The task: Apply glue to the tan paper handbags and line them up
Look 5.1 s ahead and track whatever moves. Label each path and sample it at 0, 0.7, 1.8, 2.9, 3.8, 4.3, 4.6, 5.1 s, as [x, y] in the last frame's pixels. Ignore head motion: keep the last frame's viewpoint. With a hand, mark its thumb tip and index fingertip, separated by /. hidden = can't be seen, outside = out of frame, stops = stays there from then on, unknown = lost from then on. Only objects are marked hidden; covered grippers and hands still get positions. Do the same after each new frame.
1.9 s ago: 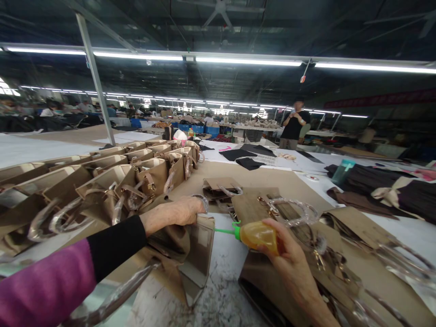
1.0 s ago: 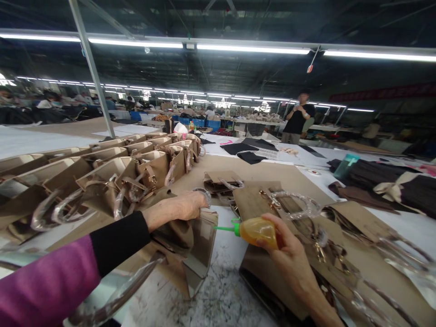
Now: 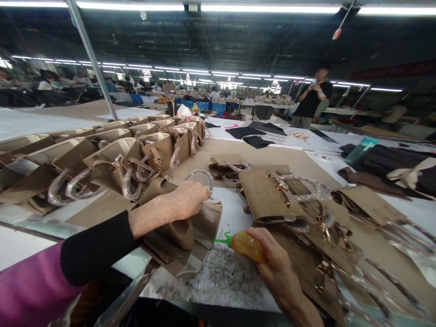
amber glue bottle with green nozzle: [247, 245] [243, 236] [244, 245] [232, 291] [231, 325] [234, 319] [236, 318] outside
tan handbag with plastic-wrapped handles: [183, 232] [155, 259] [146, 277] [144, 281] [147, 278] [150, 273] [150, 274] [148, 278]
left hand: [197, 202]/[201, 205] [155, 219]/[165, 215] [147, 230]/[159, 223] [151, 235]/[160, 228] [154, 231]/[162, 226] [156, 229]/[161, 225] stops
right hand: [260, 257]/[245, 235] [244, 240]/[247, 220] [242, 246]/[248, 228] [231, 296]/[236, 265] outside/[236, 288] [234, 317]/[237, 285] [234, 312]/[241, 283] outside/[240, 296]

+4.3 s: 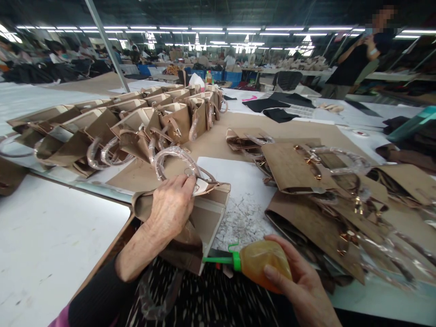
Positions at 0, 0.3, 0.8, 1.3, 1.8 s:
amber glue bottle with green nozzle: [264, 264] [266, 264] [264, 275] [263, 224] [262, 208]
right hand: [266, 262]/[265, 240] [266, 259]/[269, 240] [269, 277]/[268, 249] [264, 228]/[268, 212] [266, 213]/[264, 199]

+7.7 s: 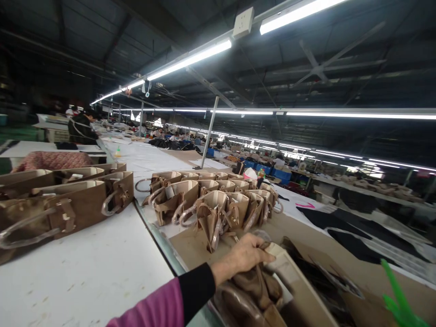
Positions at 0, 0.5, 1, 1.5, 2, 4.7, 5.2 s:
tan handbag with plastic-wrapped handles: [269, 291] [254, 324] outside outside outside hidden outside
left hand: [275, 263]/[269, 262] [285, 284]/[281, 275] unknown

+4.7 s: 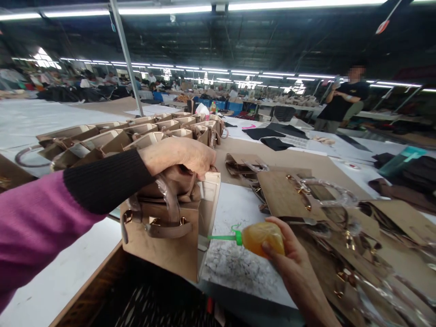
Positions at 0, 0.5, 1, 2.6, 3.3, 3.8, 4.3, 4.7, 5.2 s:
amber glue bottle with green nozzle: [262, 240] [249, 218] [257, 204] [237, 208] [234, 214] [237, 217] [234, 223] [235, 224] [230, 229]
tan handbag with plastic-wrapped handles: hidden [171, 238] hidden [174, 199] [166, 213] [165, 219] [163, 220] stops
right hand: [263, 241]/[267, 222] [248, 219]/[254, 205] [258, 205]/[266, 192] [240, 212]/[238, 200] [234, 213]/[238, 205] [235, 216]/[240, 208] [234, 221]/[239, 213] [235, 222]/[240, 215] [231, 228]/[235, 218]

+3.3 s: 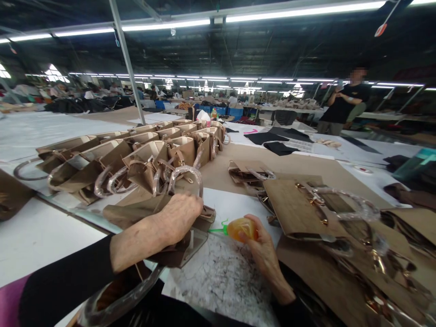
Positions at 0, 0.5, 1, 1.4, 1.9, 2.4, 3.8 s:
amber glue bottle with green nozzle: [241, 230] [245, 233] [242, 240] [243, 242] [238, 249] [235, 259] [238, 271]
tan handbag with plastic-wrapped handles: [166, 232] [165, 238] [162, 241] stops
left hand: [180, 228]/[194, 213] [179, 227]/[192, 218] stops
right hand: [241, 229]/[245, 219] [243, 233]/[248, 222] [242, 238]/[247, 228] [243, 240]/[248, 231] [239, 248]/[243, 235] [235, 258]/[238, 242] [239, 272]/[245, 250]

